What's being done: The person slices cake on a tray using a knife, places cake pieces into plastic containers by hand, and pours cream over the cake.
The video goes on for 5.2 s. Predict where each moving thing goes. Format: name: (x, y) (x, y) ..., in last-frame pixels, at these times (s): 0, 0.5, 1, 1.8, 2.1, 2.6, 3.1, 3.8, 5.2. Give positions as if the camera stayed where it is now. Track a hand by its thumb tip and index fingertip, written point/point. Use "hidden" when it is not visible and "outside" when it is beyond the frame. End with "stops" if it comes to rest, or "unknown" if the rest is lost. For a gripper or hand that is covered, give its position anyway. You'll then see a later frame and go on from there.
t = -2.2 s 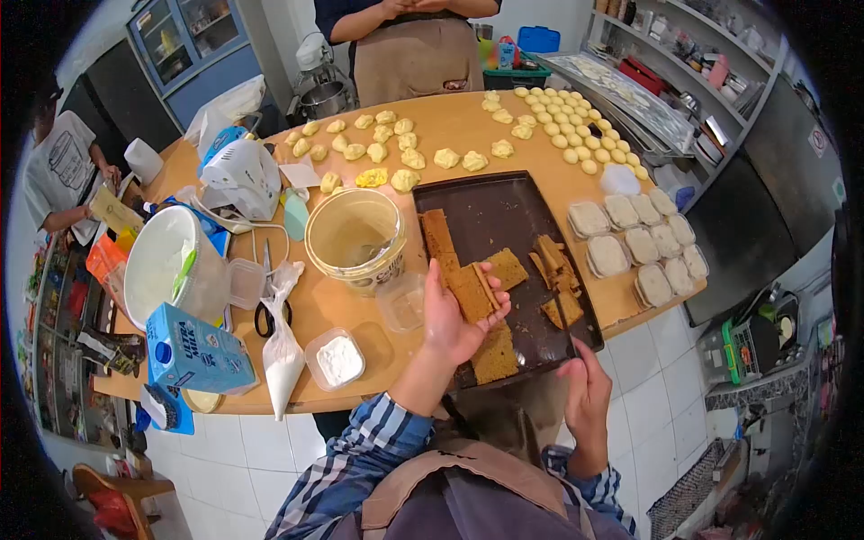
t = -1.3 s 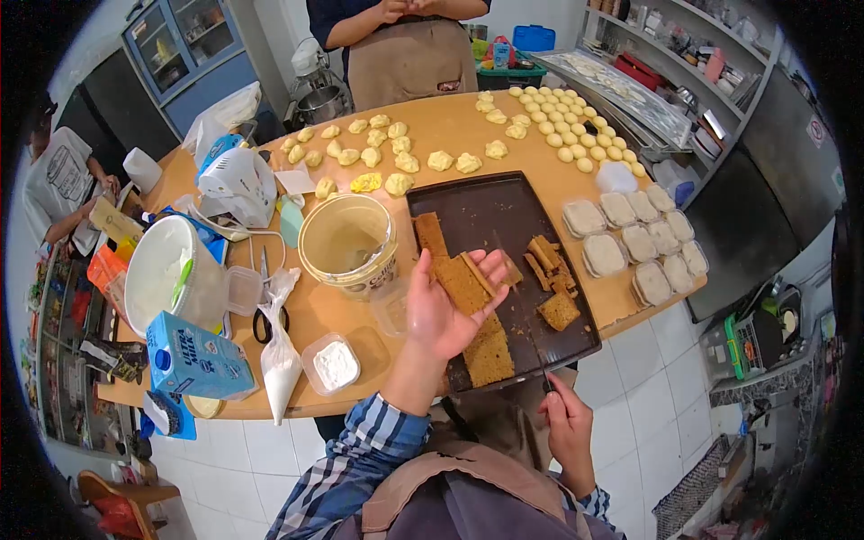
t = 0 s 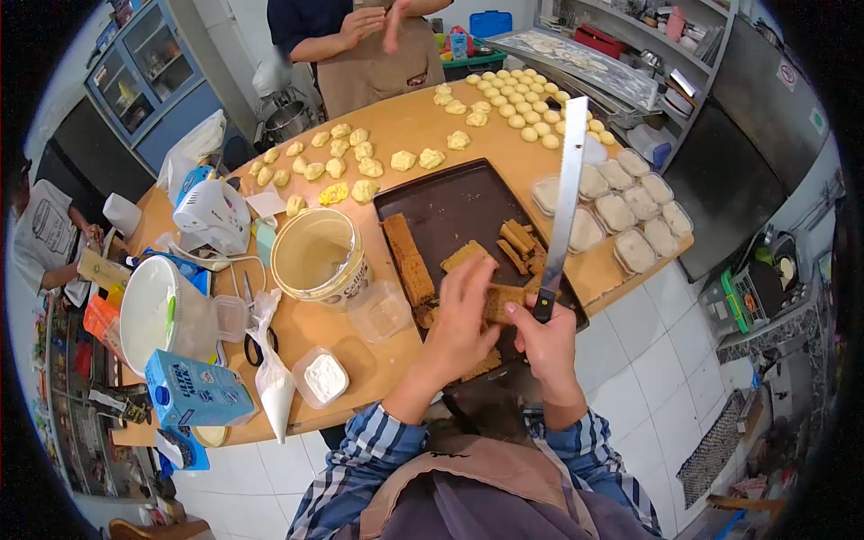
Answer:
long serrated knife with black handle: (563, 223) (525, 237) (503, 307) (473, 344) (477, 347) (480, 350) (474, 350) (499, 358) (484, 216)
small brown cake slice: (502, 304) (460, 315) (448, 298) (439, 297) (441, 301) (444, 303) (445, 306) (443, 300) (456, 314)
left hand: (490, 317)/(489, 256) (423, 274)/(459, 275) (429, 271)/(452, 263) (423, 269)/(435, 267) (425, 269)/(437, 270) (431, 271)/(441, 278) (434, 275)/(445, 282) (417, 268)/(438, 272) (415, 282)/(466, 285)
right hand: (509, 306)/(509, 310) (509, 341)/(523, 313) (552, 365)/(547, 348) (534, 381)/(539, 358) (537, 386)/(542, 363) (537, 391)/(544, 370) (532, 391)/(539, 371) (540, 394)/(535, 382) (481, 315)/(486, 297)

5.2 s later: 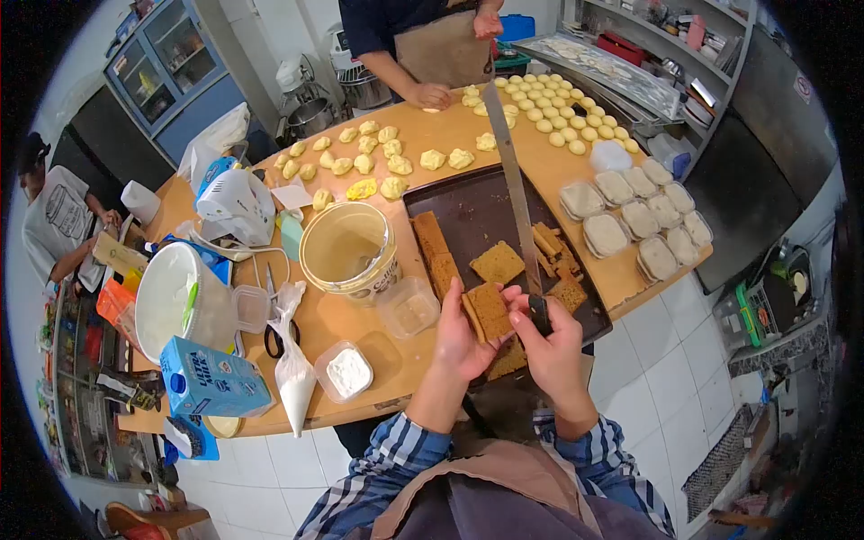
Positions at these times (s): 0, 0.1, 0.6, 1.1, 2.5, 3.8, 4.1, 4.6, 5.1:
long serrated knife with black handle: (520, 216) (535, 217) (490, 325) (494, 330) (494, 313) (551, 298) (560, 293) (547, 303) (550, 303)
small brown cake slice: (487, 312) (478, 309) (473, 294) (483, 295) (499, 300) (496, 301) (507, 271) (517, 290) hidden
left hand: (448, 279)/(498, 284) (438, 277)/(491, 280) (433, 264)/(479, 263) (449, 266)/(487, 264) (460, 266)/(512, 271) (488, 268)/(494, 260) (512, 269)/(493, 240) (522, 272)/(497, 237) (508, 265)/(481, 229)
right hand: (513, 314)/(518, 296) (523, 327)/(528, 308) (533, 390)/(529, 387) (535, 394)/(532, 393) (530, 384)/(521, 383) (570, 368)/(556, 370) (575, 367)/(565, 367) (569, 370)/(562, 372) (571, 372)/(568, 376)

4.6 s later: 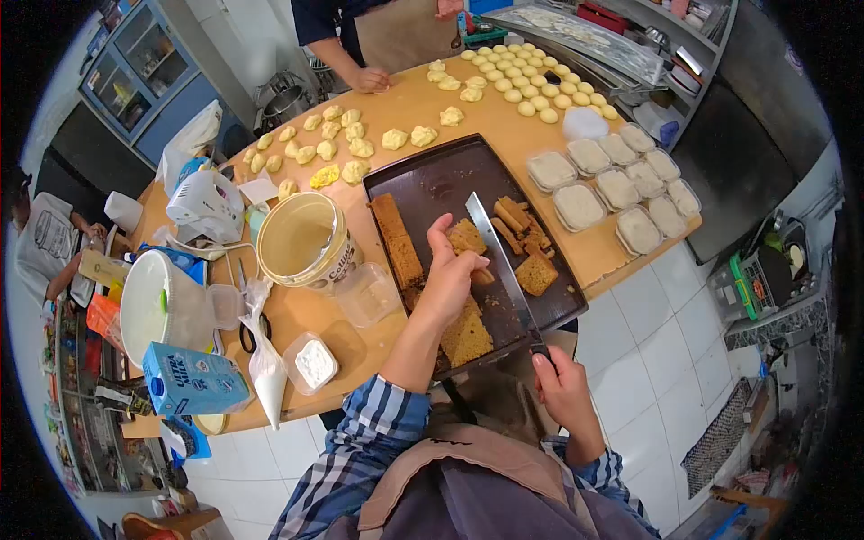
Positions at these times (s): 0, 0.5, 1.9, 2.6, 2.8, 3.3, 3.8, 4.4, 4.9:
long serrated knife with black handle: (512, 283) (514, 284) (472, 311) (510, 262) (494, 259) (487, 252) (486, 257) (470, 254) (470, 254)
small brown cake slice: (477, 271) hidden (436, 269) (446, 298) (432, 305) (439, 301) (456, 297) (508, 272) (457, 295)
left hand: (479, 252)/(454, 215) (454, 247)/(430, 209) (372, 231)/(433, 231) (420, 274)/(428, 264) (418, 282)/(417, 270) (427, 275)/(439, 281) (439, 277)/(451, 275) (497, 297)/(489, 267) (367, 390)/(345, 357)
right hand: (538, 356)/(532, 357) (540, 358)/(538, 361) (524, 372)/(530, 348) (526, 303)/(533, 277) (518, 302)/(523, 280) (517, 304)/(523, 282) (514, 302)/(526, 278) (516, 287)/(519, 264) (453, 305)/(456, 277)

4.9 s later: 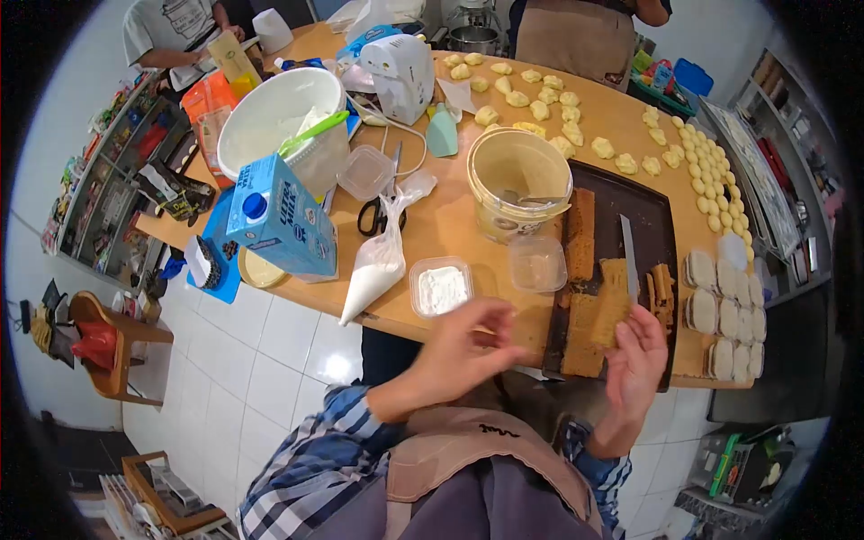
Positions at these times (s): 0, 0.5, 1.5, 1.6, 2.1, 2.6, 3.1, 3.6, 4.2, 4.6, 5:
small brown cake slice: (612, 319) (444, 290) (625, 320) stops
square brown cake slice: (583, 356) (583, 356) (583, 356) (583, 356) (583, 356) (578, 351) (588, 349) (483, 286) (449, 287) stops
left hand: (515, 355)/(514, 313) (417, 333)/(395, 292) (423, 326)/(410, 282) (423, 325)/(406, 281) (418, 325)/(397, 280) (418, 324)/(396, 279) (417, 324)/(398, 276) (421, 332)/(394, 267) (428, 329)/(400, 251) (434, 324)/(407, 251) (432, 320)/(405, 249)
right hand: (620, 328)/(630, 307) (449, 291)/(460, 271) (632, 324)/(647, 311) (626, 330)/(646, 312) (592, 358)/(606, 320) (581, 358)/(598, 322) (592, 350)/(603, 330) (483, 279)/(492, 252) (443, 279)/(452, 254) (439, 284)/(449, 258) (440, 287)/(451, 260)

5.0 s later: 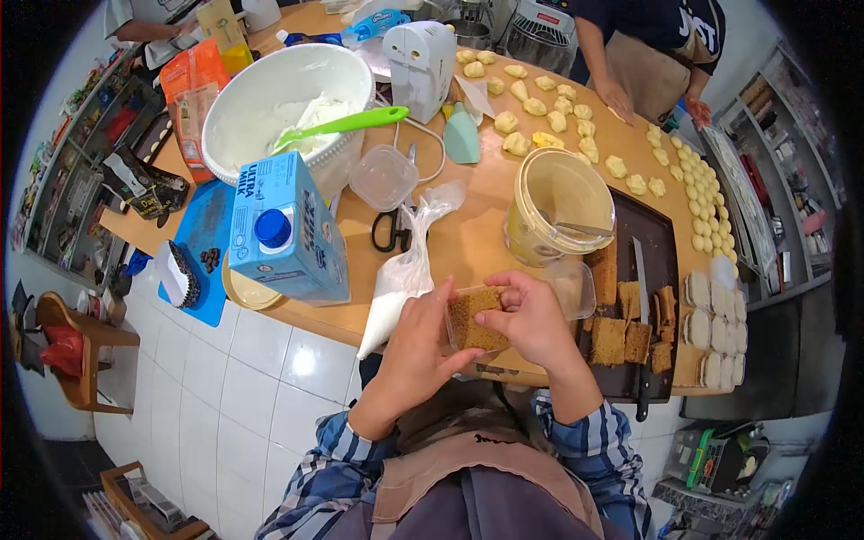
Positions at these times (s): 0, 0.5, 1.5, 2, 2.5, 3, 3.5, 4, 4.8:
left hand: (475, 355)/(449, 279) (475, 355)/(461, 282) (478, 358)/(459, 284) (475, 358)/(457, 283) (475, 358)/(457, 284) (473, 357)/(456, 285) (473, 347)/(473, 321) (493, 349)/(494, 333) (493, 337)/(502, 322)
right hand: (478, 317)/(485, 285) (481, 320)/(496, 280) (503, 317)/(498, 282) (509, 321)/(505, 290) (513, 315)/(505, 295) (512, 312)/(496, 294) (515, 341)/(512, 324) (519, 336)/(519, 317) (509, 335)/(510, 305)

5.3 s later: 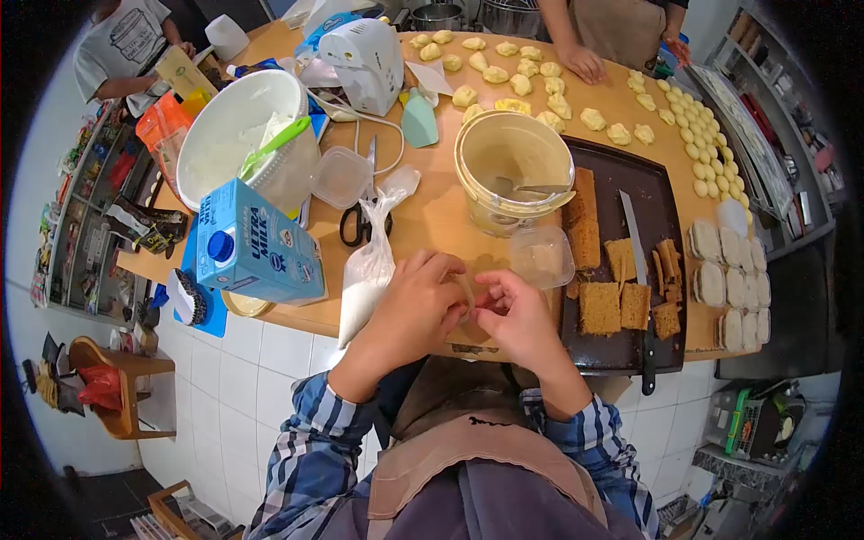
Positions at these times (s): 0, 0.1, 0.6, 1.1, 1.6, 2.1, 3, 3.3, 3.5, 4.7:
small clear plastic container with cream: (454, 296) (454, 296) (437, 295) (432, 295) (434, 297) stops
left hand: (458, 316)/(459, 304) (459, 315)/(459, 302) (430, 343)/(431, 322) (431, 341)/(430, 329) (428, 343)/(422, 331) (431, 341)/(428, 324) (453, 349)/(409, 290) (448, 344)/(409, 290) (447, 344)/(409, 288) (632, 372)/(638, 357)
right hand: (476, 313)/(475, 282) (476, 314)/(476, 282) (484, 317)/(474, 276) (468, 323)/(450, 285) (460, 329)/(439, 292) (455, 334)/(433, 299) (465, 308)/(450, 263) (461, 307)/(448, 264) (462, 307)/(447, 263) (666, 309)/(667, 304)

